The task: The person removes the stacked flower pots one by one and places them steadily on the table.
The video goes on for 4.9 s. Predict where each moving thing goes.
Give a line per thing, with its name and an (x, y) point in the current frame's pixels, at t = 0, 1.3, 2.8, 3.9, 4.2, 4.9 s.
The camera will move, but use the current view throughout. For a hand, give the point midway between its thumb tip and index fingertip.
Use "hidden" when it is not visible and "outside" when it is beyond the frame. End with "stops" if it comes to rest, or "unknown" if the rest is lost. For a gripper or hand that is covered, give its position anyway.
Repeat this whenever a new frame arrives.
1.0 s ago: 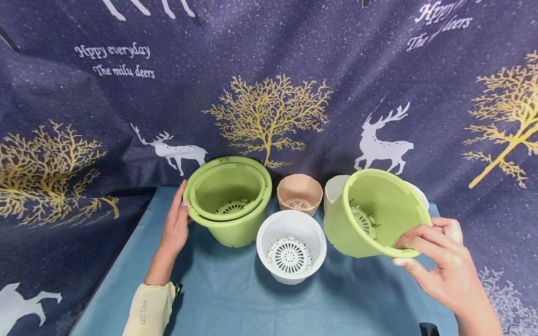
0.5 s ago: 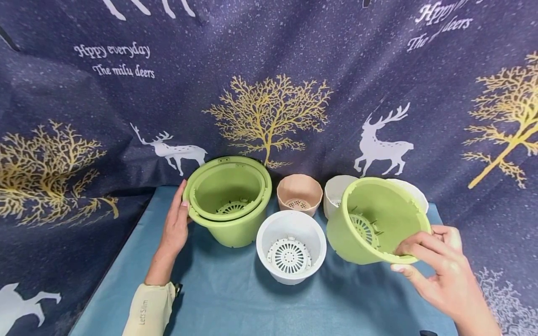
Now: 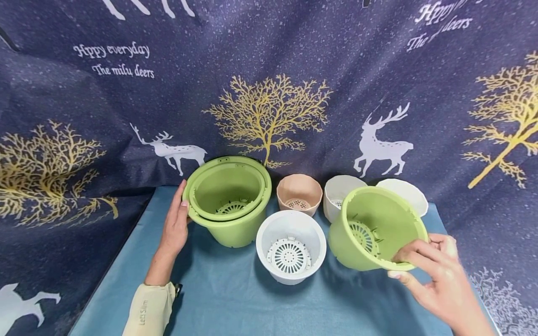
small green flower pot: (377, 230) (371, 245) (364, 253) (361, 253) (361, 253) (356, 255)
right hand: (394, 271) (385, 284) (375, 288) (368, 284) (371, 281) (377, 270)

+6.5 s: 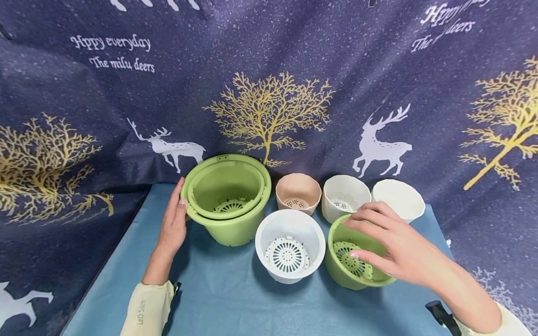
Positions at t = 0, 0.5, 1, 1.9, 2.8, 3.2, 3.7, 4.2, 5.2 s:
right hand: (344, 241) (326, 237) (314, 240) (294, 234) (277, 223) (268, 217) (259, 211) (253, 210) (243, 208)

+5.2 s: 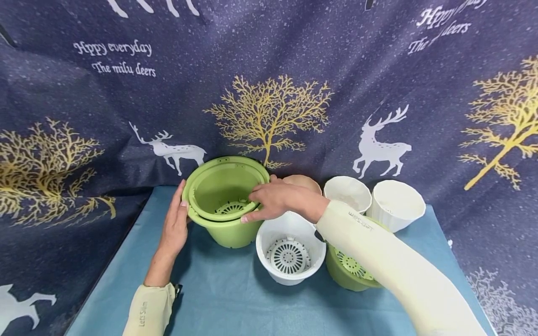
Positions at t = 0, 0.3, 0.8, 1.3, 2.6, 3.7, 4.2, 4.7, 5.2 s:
medium green flower pot: (227, 191) (227, 191) (227, 191) (228, 191) (231, 188) (230, 186) (226, 186) (223, 184) (223, 180)
right hand: (244, 209) (243, 210) (243, 210) (244, 211) (255, 214) (252, 208) (252, 209) (248, 206) (247, 201)

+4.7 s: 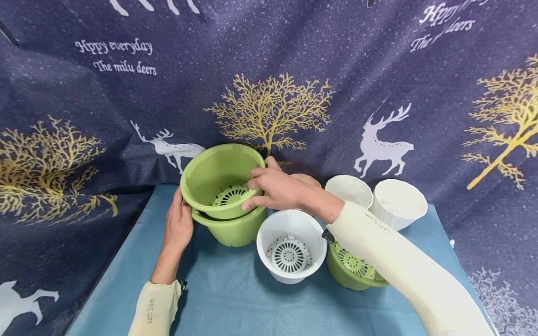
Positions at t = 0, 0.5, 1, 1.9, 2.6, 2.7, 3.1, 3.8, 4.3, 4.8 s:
medium green flower pot: (224, 183) (224, 179) (225, 174) (229, 165) (236, 159) (238, 160) (245, 158) (269, 161) (296, 161) (316, 165)
right hand: (248, 205) (247, 200) (251, 193) (261, 185) (272, 184) (275, 185) (287, 188) (309, 199) (338, 204) (356, 211)

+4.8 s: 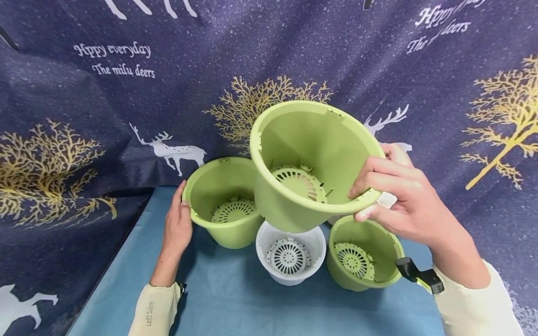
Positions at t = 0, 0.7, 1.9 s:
medium green flower pot: (314, 166) (344, 177) (409, 186)
right hand: (354, 212) (380, 228) (442, 238)

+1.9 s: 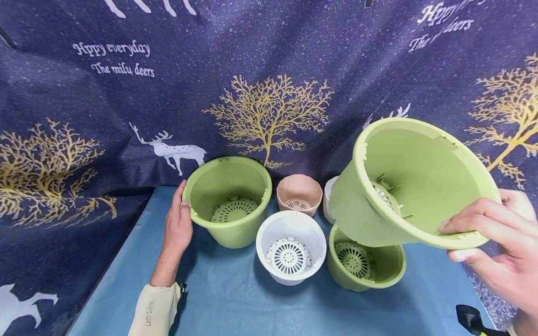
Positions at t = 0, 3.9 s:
medium green flower pot: (410, 186) (472, 252)
right hand: (445, 239) (492, 295)

